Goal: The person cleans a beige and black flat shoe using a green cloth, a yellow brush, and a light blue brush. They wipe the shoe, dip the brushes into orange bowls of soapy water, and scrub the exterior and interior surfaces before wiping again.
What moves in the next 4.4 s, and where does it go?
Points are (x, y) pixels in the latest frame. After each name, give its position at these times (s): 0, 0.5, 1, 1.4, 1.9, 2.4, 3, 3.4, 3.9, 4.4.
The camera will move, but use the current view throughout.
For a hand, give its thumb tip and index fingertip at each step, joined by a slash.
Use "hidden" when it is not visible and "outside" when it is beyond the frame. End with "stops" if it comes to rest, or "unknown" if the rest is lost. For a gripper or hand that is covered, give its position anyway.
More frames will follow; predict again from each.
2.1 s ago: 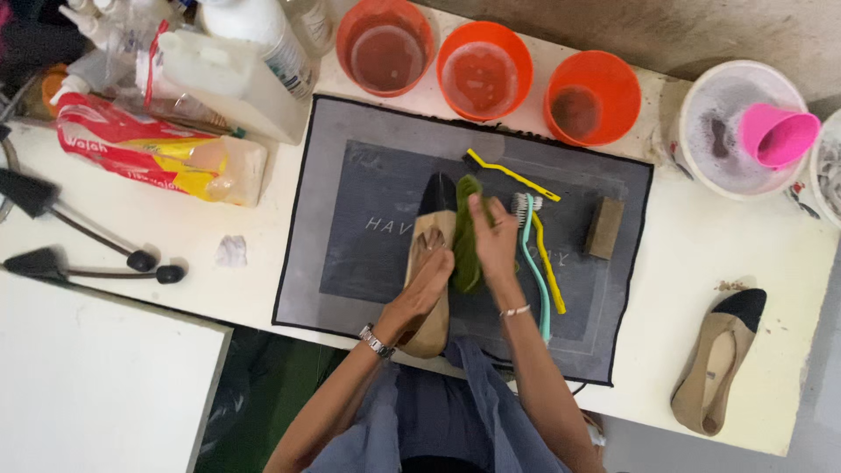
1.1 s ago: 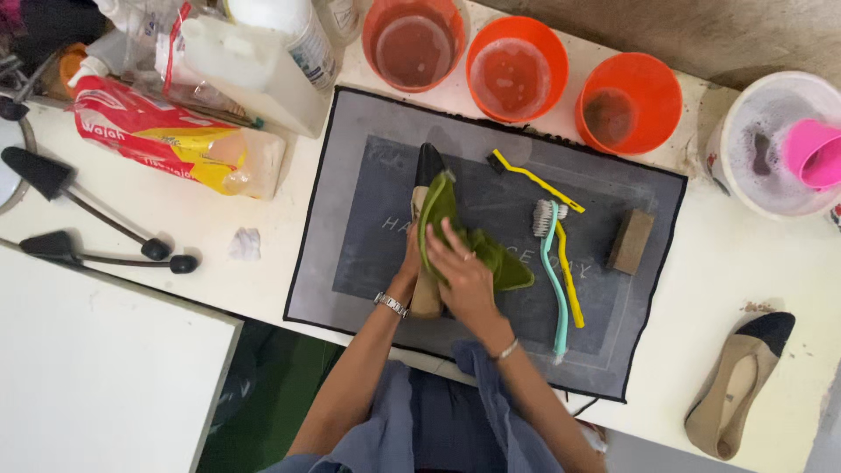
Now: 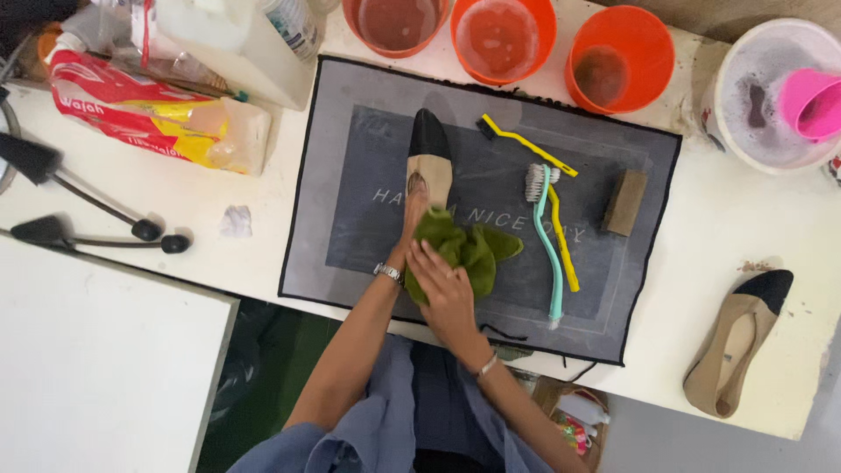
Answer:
beige and black flat shoe: (428, 197) (442, 202) (431, 217) (434, 221) (439, 216) (437, 219) (428, 210) stops
green cloth: (457, 256) (529, 219) (478, 181) (482, 204) (477, 171) (644, 271) (660, 274) stops
yellow brush: (528, 145) (528, 145) (528, 145) (528, 145) (528, 145) (528, 145) (519, 137) (441, 18) (430, 15) outside
left hand: (424, 174)/(427, 166) (466, 206)/(461, 199) (465, 223)/(462, 206) (459, 229)/(459, 208) (462, 226)/(460, 210) (451, 225)/(458, 204) (426, 176)/(444, 182) (406, 177)/(437, 182) (415, 188)/(426, 194) (414, 187)/(428, 193)
right hand: (426, 293)/(405, 259) (556, 222)/(563, 211) (446, 160)/(454, 118) (467, 223)/(457, 189) (483, 191)/(482, 157) (673, 271)/(670, 249) (524, 154)/(529, 142) (445, 35)/(449, 8) outside/(422, 1) (432, 1)/outside

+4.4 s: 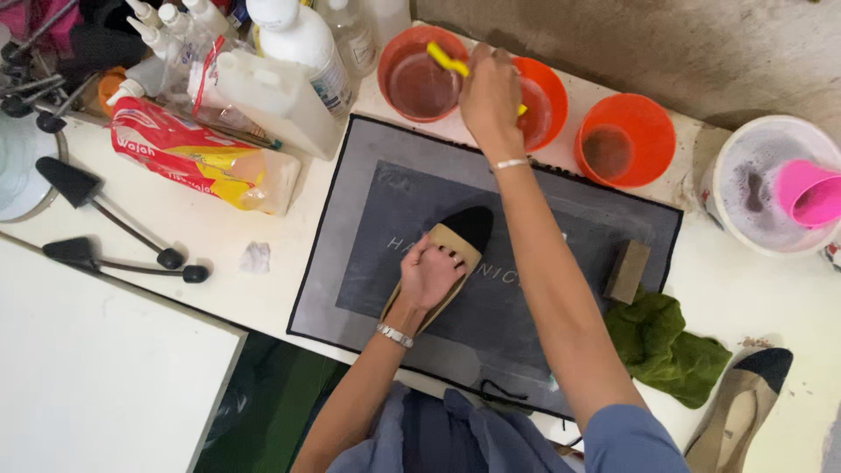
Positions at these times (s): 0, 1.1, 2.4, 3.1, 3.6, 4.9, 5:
yellow brush: (473, 75) (507, 289) (478, 274) (482, 261) (508, 296) (462, 267) (505, 260)
left hand: (434, 241)/(446, 248) (401, 234)/(456, 247) (396, 235)/(462, 244) (395, 235)/(457, 241) (396, 238)/(459, 242) (397, 236)/(458, 248) (397, 236)/(461, 241)
right hand: (467, 82)/(472, 64) (501, 296)/(494, 279) (475, 283)/(470, 276) (474, 264)/(471, 262) (493, 292)/(489, 293) (459, 263)/(459, 262) (487, 259)/(488, 261)

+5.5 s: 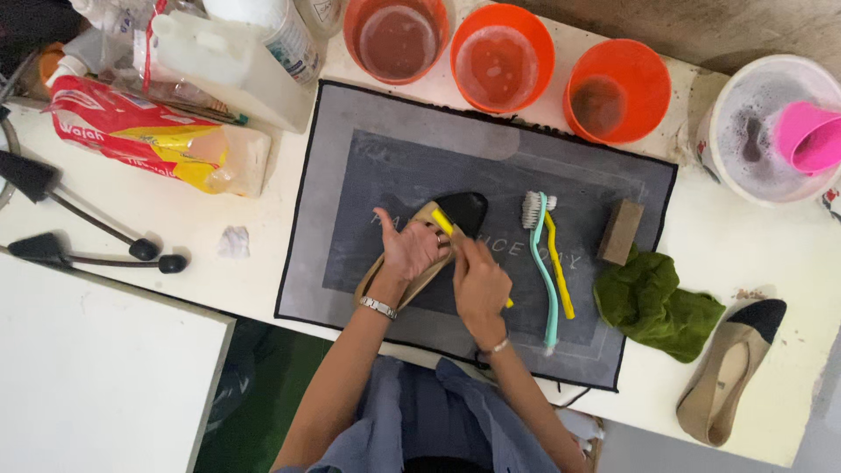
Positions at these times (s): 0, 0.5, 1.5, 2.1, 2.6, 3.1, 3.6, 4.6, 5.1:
yellow brush: (472, 256) (471, 238) (483, 269) (493, 271) (482, 255) (458, 235) (459, 231) (483, 263) (501, 283)
right hand: (471, 254)/(468, 251) (460, 240)/(459, 238) (468, 265)/(465, 264) (477, 269)/(475, 268) (467, 252)/(464, 250) (449, 240)/(448, 239) (449, 237)/(448, 235) (469, 259)/(468, 254) (482, 275)/(480, 271)

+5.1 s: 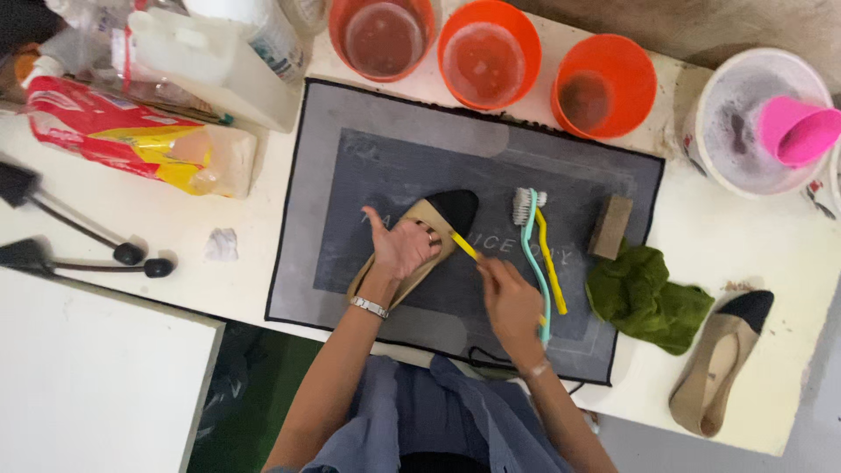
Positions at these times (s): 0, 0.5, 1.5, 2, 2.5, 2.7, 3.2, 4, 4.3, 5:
beige and black flat shoe: (414, 248) (419, 244) (419, 244) (432, 258) (447, 262) (444, 261) (441, 260) (431, 264) (429, 273) (377, 218)
green cloth: (645, 298) (645, 298) (714, 306) (568, 266) (560, 267) (562, 270) (582, 266) (612, 269) (618, 281) (642, 308)
yellow brush: (495, 276) (514, 283) (524, 262) stops
left hand: (364, 211)/(436, 210) (369, 206)/(435, 214) (360, 211)/(437, 215) (398, 223)/(476, 218) (392, 220)/(471, 235) (394, 231)/(468, 230) (391, 228)/(452, 236) (465, 270)/(475, 252) (479, 299)/(487, 264) (428, 242)/(433, 229)
right hand: (477, 268)/(475, 264) (489, 274)/(484, 264) (813, 343)/(799, 311) (492, 233)/(502, 204) (475, 263)/(458, 245) (485, 273)/(468, 253) (514, 248)/(501, 233) (516, 264)/(512, 249) (507, 250)/(503, 229) (625, 257)/(638, 252)

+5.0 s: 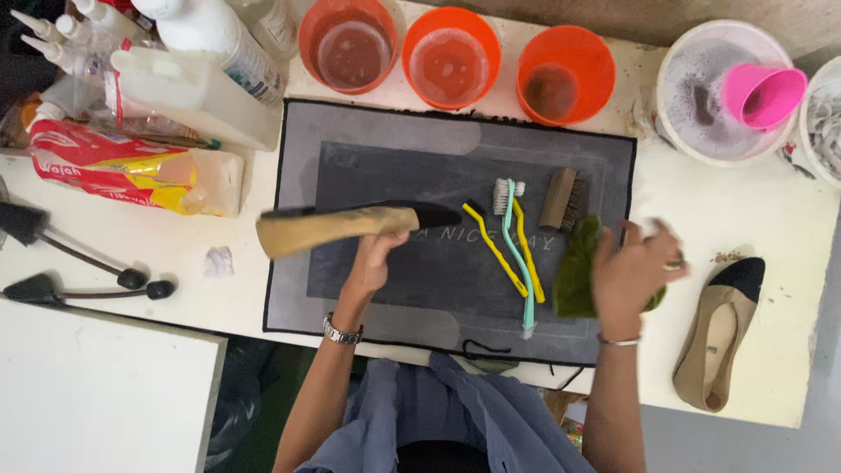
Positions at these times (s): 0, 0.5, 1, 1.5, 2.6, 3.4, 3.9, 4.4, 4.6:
beige and black flat shoe: (357, 225) (400, 224) (410, 238) (420, 238) (426, 229) stops
light blue brush: (516, 252) (513, 248) (386, 65) (391, 58) (475, 270) (468, 253) (464, 233) (483, 291) (473, 260)
left hand: (408, 243)/(413, 231) (411, 252)/(418, 245) (417, 268)/(423, 251) (427, 262)/(427, 252) (433, 245)/(446, 250) (432, 239)/(452, 251) stops
right hand: (601, 241)/(614, 235) (518, 246)/(527, 242) (397, 71)/(379, 52) (401, 56)/(391, 59) (480, 281)/(469, 262) (481, 264)/(469, 255) (479, 248)/(465, 239) (494, 293)/(482, 278) (486, 270)/(474, 258)

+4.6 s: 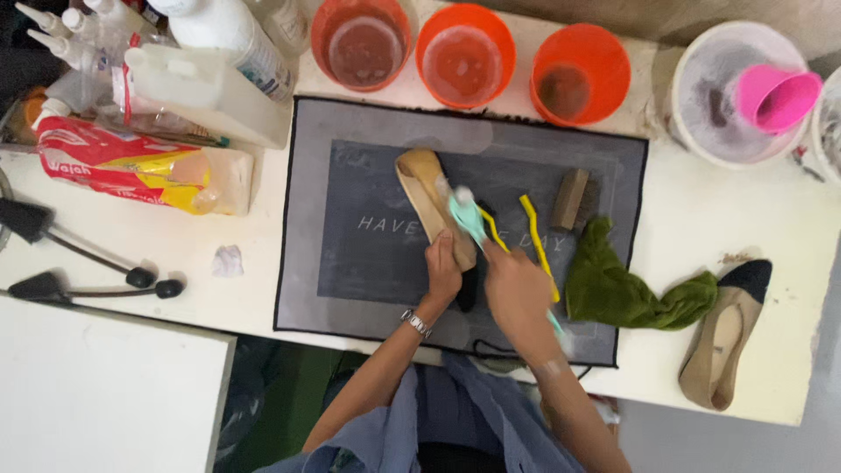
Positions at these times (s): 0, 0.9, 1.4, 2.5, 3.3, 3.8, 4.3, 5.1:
light blue brush: (505, 263) (458, 216) (475, 216) (515, 282) (519, 268) (530, 291) (522, 278) (525, 323)
left hand: (447, 236)/(464, 248) (448, 235)/(466, 251) (448, 238)/(460, 257) (455, 234)/(467, 251) (464, 259)/(457, 224) (443, 239)/(454, 250) (447, 233)/(461, 258) (482, 284)/(475, 237)
right hand: (499, 266)/(486, 254) (451, 227)/(440, 209) (459, 232)/(452, 205) (495, 263)/(484, 248) (508, 262)/(492, 249) (519, 296)/(505, 274) (511, 285)/(503, 266) (516, 315)/(507, 292)

